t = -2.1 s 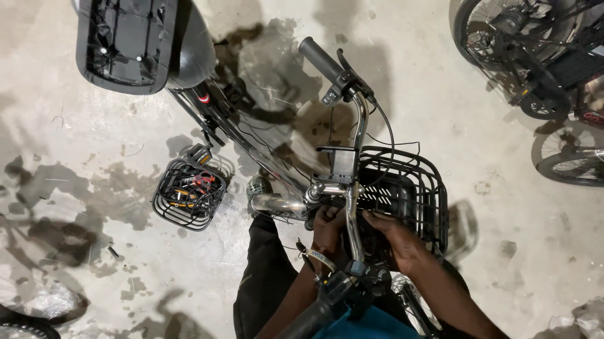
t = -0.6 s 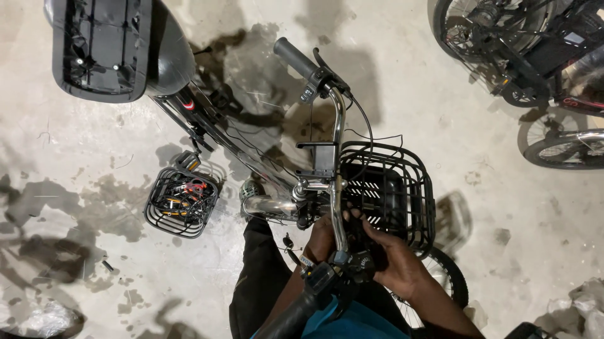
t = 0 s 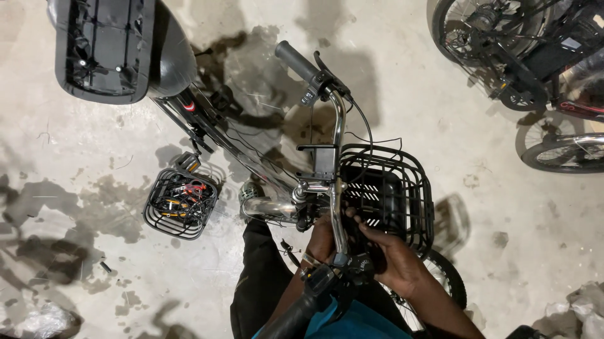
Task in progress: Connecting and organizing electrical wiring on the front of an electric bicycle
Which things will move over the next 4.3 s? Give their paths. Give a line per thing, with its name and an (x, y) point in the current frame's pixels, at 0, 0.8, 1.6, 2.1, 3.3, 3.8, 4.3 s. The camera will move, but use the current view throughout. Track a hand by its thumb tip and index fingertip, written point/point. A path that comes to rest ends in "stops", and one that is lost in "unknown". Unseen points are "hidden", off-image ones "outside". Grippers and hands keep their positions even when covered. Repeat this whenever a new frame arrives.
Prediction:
left hand: (343, 211)/(347, 207) (353, 222)/(356, 215) (354, 225)/(343, 237) (349, 228)/(349, 223) (348, 222)/(355, 210) (339, 210)/(348, 215) (331, 194)/(334, 204)
right hand: (360, 227)/(351, 222) (370, 243)/(365, 227) (369, 239)/(365, 230) (364, 233)/(364, 227) (359, 225)/(349, 222) (350, 203)/(347, 220) (346, 209)/(350, 233)

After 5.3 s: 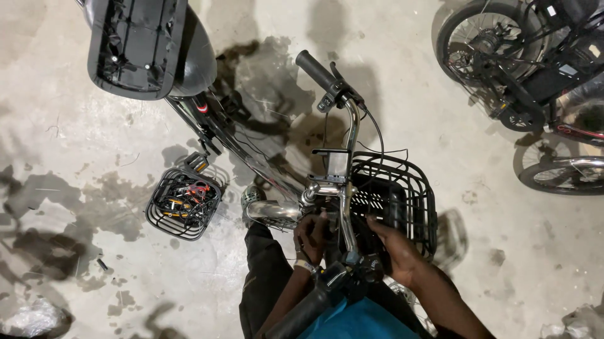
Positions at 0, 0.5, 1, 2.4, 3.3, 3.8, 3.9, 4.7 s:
black spiral cable wrap: hidden hidden hidden hidden (150, 242) (178, 312) outside outside
left hand: (323, 214)/(325, 227) (330, 210)/(326, 209) (315, 235)/(311, 216) (171, 250)/(165, 242) (150, 249)/(155, 245) (183, 316)/(180, 312) (199, 331)/(201, 323) outside
right hand: (369, 217)/(357, 220) (365, 224)/(365, 231) (377, 256)/(363, 251) (181, 227)/(183, 222) (154, 249)/(157, 245) (184, 316)/(185, 303) (191, 333)/(192, 320) outside

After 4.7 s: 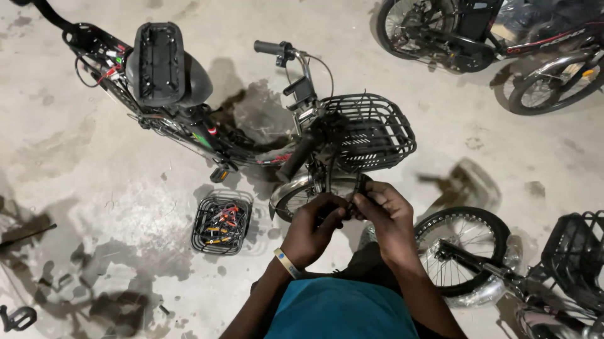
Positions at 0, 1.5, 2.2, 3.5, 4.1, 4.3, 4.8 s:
black spiral cable wrap: (356, 196) (437, 26) (379, 6) outside (322, 15) outside (291, 3)
thin black electrical wire: hidden (328, 106) (328, 106) (329, 40) (297, 78) (291, 76) (285, 76)
left hand: (345, 206)/(349, 203) (374, 68)/(368, 74) (371, 89)/(367, 91) (368, 14)/(373, 16) (317, 17)/(305, 28) (299, 31)/(294, 35) (286, 37)/(280, 35)
right hand: (360, 197)/(359, 187) (419, 32)/(428, 36) (375, 12)/(374, 22) outside (328, 21)/(330, 21) outside/(312, 2) (304, 11)/(301, 16)

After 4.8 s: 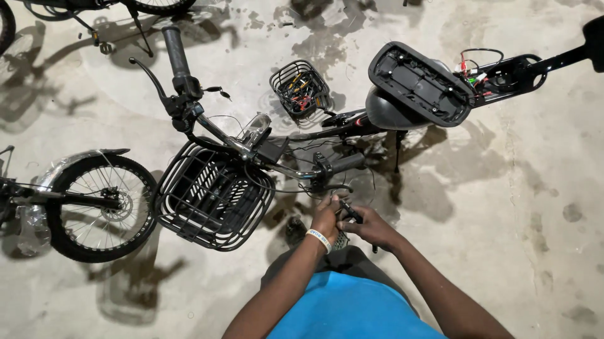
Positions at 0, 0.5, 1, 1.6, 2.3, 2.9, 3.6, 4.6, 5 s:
black electric bicycle with front basket: (257, 149) (257, 149) (255, 147) (230, 115) (243, 109) stops
black spiral cable wrap: (358, 219) (393, 191) (394, 142) (314, 115) (287, 133) (274, 102) (321, 97) (368, 181) (371, 198)
thin black electrical wire: (335, 198) (368, 174) (343, 150) (271, 139) (265, 133) (225, 192) (260, 157) (294, 173) (312, 208)
left hand: (338, 194)/(347, 192) (353, 169)/(355, 176) (329, 171)/(334, 174) (195, 133)/(190, 152) (187, 134)/(176, 131) (257, 132)/(255, 118) (182, 183)/(191, 193) (200, 202)/(201, 202) (253, 193)/(257, 192)
right hand: (337, 222)/(338, 218) (379, 179)/(379, 181) (375, 128)/(374, 128) (299, 124)/(305, 123) (273, 135)/(284, 137) (258, 98)/(253, 98) (312, 114)/(315, 111) (366, 162)/(365, 166) (367, 177)/(366, 180)

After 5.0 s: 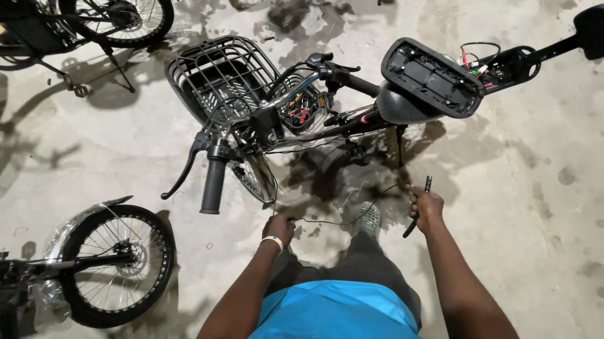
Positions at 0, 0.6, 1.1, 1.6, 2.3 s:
black spiral cable wrap: (420, 207) (484, 156) (546, 140) (443, 146) (317, 152)
thin black electrical wire: (344, 222) (425, 163) (465, 143) (420, 162) (280, 160)
left hand: (292, 221)/(295, 219) (410, 196)/(409, 195) (412, 170)/(405, 163) (409, 159)/(410, 170) (260, 162)/(258, 162)
right hand: (412, 188)/(410, 190) (469, 145)/(466, 147) (536, 122)/(540, 126) (434, 158)/(437, 161) (293, 153)/(300, 152)

